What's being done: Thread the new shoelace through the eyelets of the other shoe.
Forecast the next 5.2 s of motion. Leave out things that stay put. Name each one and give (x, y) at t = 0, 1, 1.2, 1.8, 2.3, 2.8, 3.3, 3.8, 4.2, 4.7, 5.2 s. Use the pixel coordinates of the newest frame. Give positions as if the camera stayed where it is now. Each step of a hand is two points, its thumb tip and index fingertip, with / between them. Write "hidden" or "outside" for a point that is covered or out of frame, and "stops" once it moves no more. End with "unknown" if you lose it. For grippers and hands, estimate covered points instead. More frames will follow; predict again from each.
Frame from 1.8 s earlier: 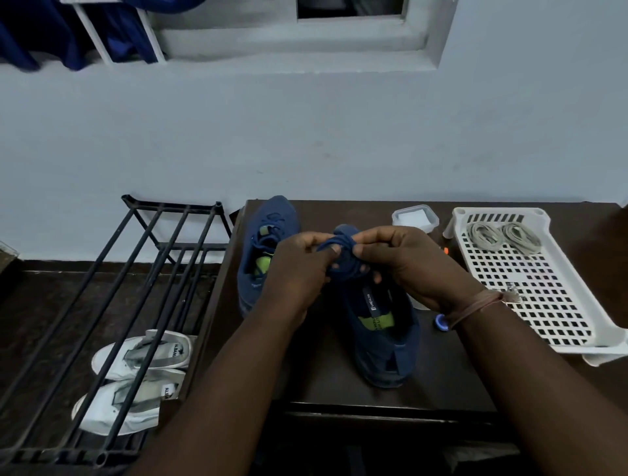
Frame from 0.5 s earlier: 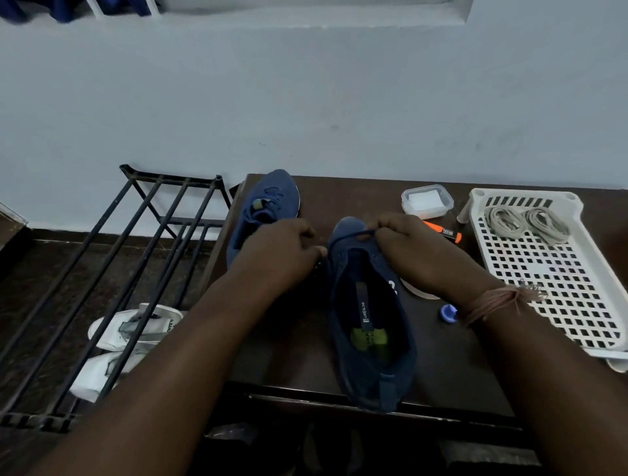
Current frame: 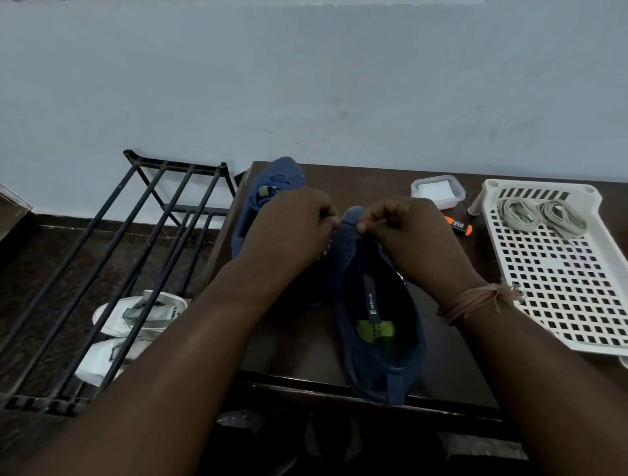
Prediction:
navy blue sneaker: (375, 309) (378, 310) (377, 310) (379, 312) (383, 314) (376, 312) (363, 315) (372, 308) stops
navy blue shoelace: (348, 225) (348, 247) (349, 247) (351, 248) (363, 252) (360, 254) (353, 254) (385, 253) (366, 225) (376, 227) (382, 232)
left hand: (334, 214)/(334, 220) (337, 236)/(343, 237) (333, 236)/(340, 239) (343, 240)/(342, 244) (352, 259)/(328, 248) (341, 258)/(334, 263) (336, 257)/(341, 261) (340, 259)/(335, 242) (337, 261)/(339, 250) (341, 256)/(334, 247) (341, 260)/(335, 242)
right hand: (364, 224)/(363, 226) (356, 251)/(359, 268) (355, 252)/(356, 269) (362, 253)/(350, 262) (387, 254)/(371, 254) (382, 257)/(365, 254) (352, 247)/(352, 254) (391, 195)/(401, 197) (395, 186)/(377, 200) (366, 230)/(368, 246) (361, 238)/(378, 248)

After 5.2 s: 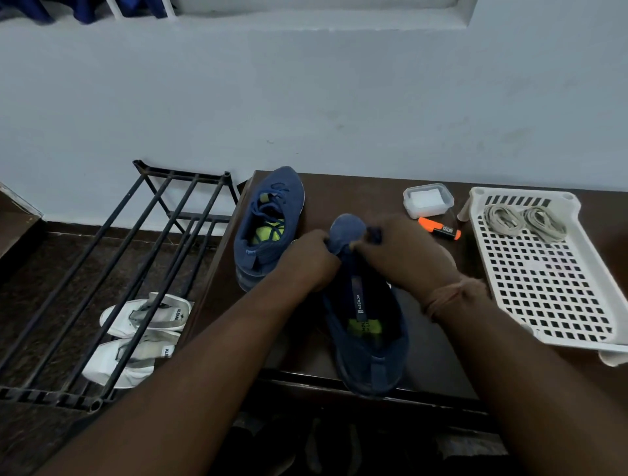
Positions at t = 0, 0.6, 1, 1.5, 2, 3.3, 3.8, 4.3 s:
navy blue shoelace: (373, 236) (379, 212) (366, 228) (360, 222) (350, 146) (367, 233) (310, 225) (300, 243)
left hand: (335, 261)/(330, 245) (348, 253)/(334, 262) (279, 157)/(260, 181) (280, 185)/(301, 157) (314, 164)/(326, 171) (357, 220)/(361, 225) (351, 242)/(345, 260) (353, 248)/(347, 260)
right hand: (353, 240)/(369, 250) (398, 189)/(397, 210) (404, 188)/(410, 218) (385, 171)/(377, 200) (407, 148)/(385, 159) (369, 239)/(385, 251) (384, 254)/(382, 260) (383, 256)/(377, 260)

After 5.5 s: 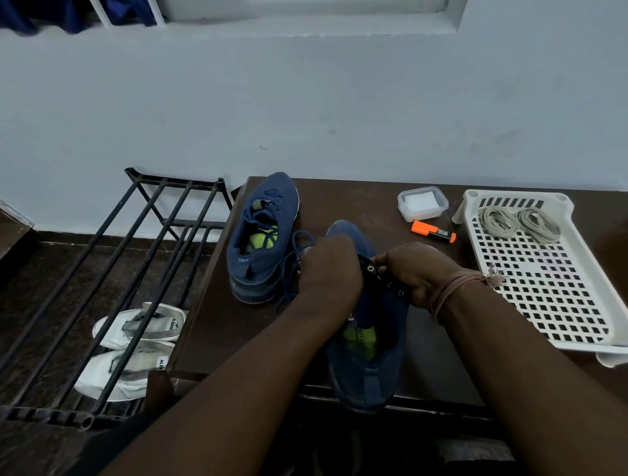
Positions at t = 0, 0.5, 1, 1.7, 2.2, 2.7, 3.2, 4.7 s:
navy blue shoelace: (294, 251) (295, 247) (378, 239) (381, 237) (379, 243) (378, 252) (381, 250) (457, 79)
left hand: (341, 251)/(344, 262) (344, 252)/(346, 262) (339, 246)/(346, 247) (320, 259)/(308, 262) (319, 261)/(315, 260) (312, 246)/(308, 247) (311, 247)/(310, 255) outside
right hand: (378, 267)/(373, 270) (370, 260)/(365, 264) (402, 221)/(394, 232) (407, 200)/(397, 207) (390, 220)/(398, 242) (369, 257)/(373, 262) (391, 247)/(398, 258) outside

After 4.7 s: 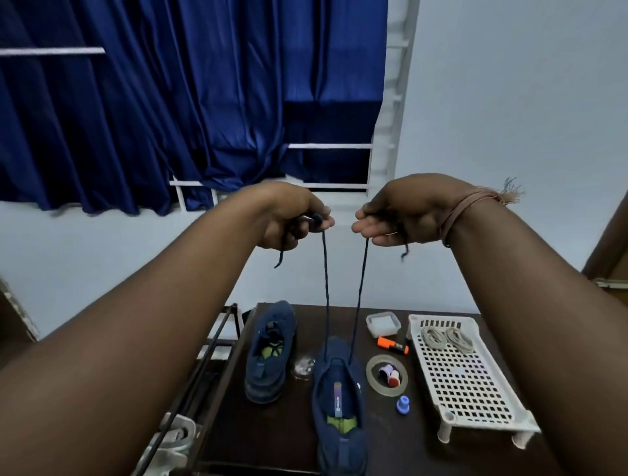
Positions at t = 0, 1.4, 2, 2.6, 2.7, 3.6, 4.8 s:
navy blue shoelace: (361, 285) (365, 240) (359, 236) (357, 263) (359, 276) (334, 363) (320, 368)
left hand: (324, 212)/(330, 223) (354, 137)/(350, 152) (355, 127)/(352, 137) (347, 170)/(344, 180) (338, 207)/(339, 216) (307, 366)/(306, 365) (313, 375)/(323, 375)
right hand: (370, 210)/(357, 218) (374, 138)/(366, 147) (367, 131)/(361, 143) (365, 165)/(357, 175) (360, 198)/(352, 203) (347, 368)/(352, 381) (328, 370)/(329, 381)

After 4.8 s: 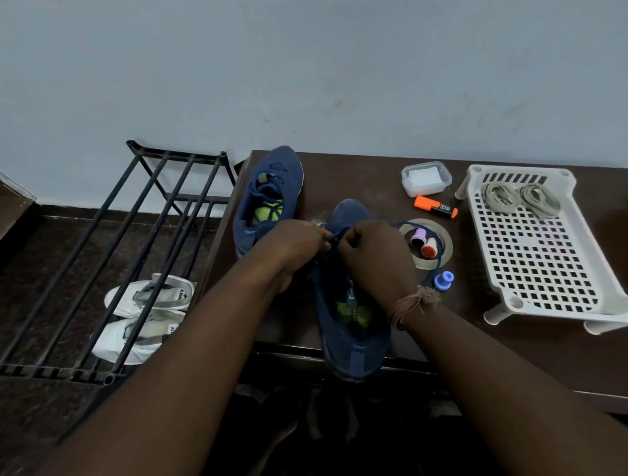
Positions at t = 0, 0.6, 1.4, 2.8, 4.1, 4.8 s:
navy blue shoelace: (336, 238) (316, 240) (338, 240) (328, 210) (321, 185) (359, 223)
left hand: (326, 247)/(339, 247) (293, 189)/(296, 196) (333, 232)/(308, 255) (327, 165)/(329, 169) (254, 129)/(269, 154) (356, 221)/(361, 222)
right hand: (347, 240)/(347, 254) (371, 234)/(383, 241) (349, 252)/(373, 256) (335, 197)/(335, 208) (378, 221)/(374, 236) (370, 221)/(377, 214)

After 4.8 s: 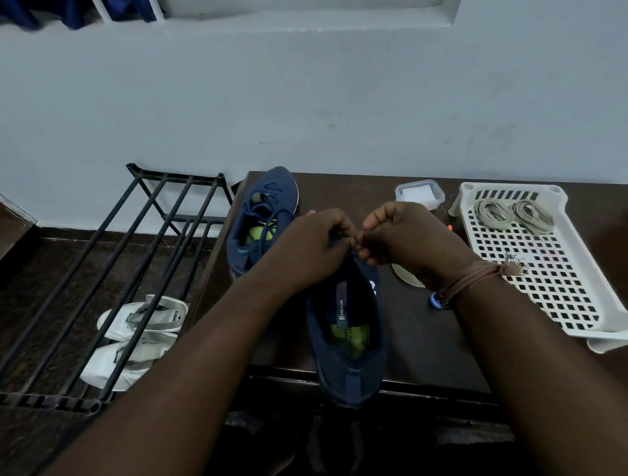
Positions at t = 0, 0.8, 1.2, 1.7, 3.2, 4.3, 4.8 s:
navy blue shoelace: (351, 240) (306, 225) (305, 225) (305, 226) (374, 239) (374, 266) (368, 259)
left hand: (348, 238)/(354, 240) (348, 260)/(349, 270) (352, 258)/(348, 277) (355, 256)/(348, 268) (300, 238)/(316, 238) (307, 256)/(298, 266) (307, 249)/(292, 257)
right hand: (363, 238)/(369, 232) (372, 266)/(368, 268) (373, 263)/(368, 265) (363, 259)/(366, 266) (398, 192)/(398, 206) (380, 267)/(380, 262) (372, 255)/(388, 268)

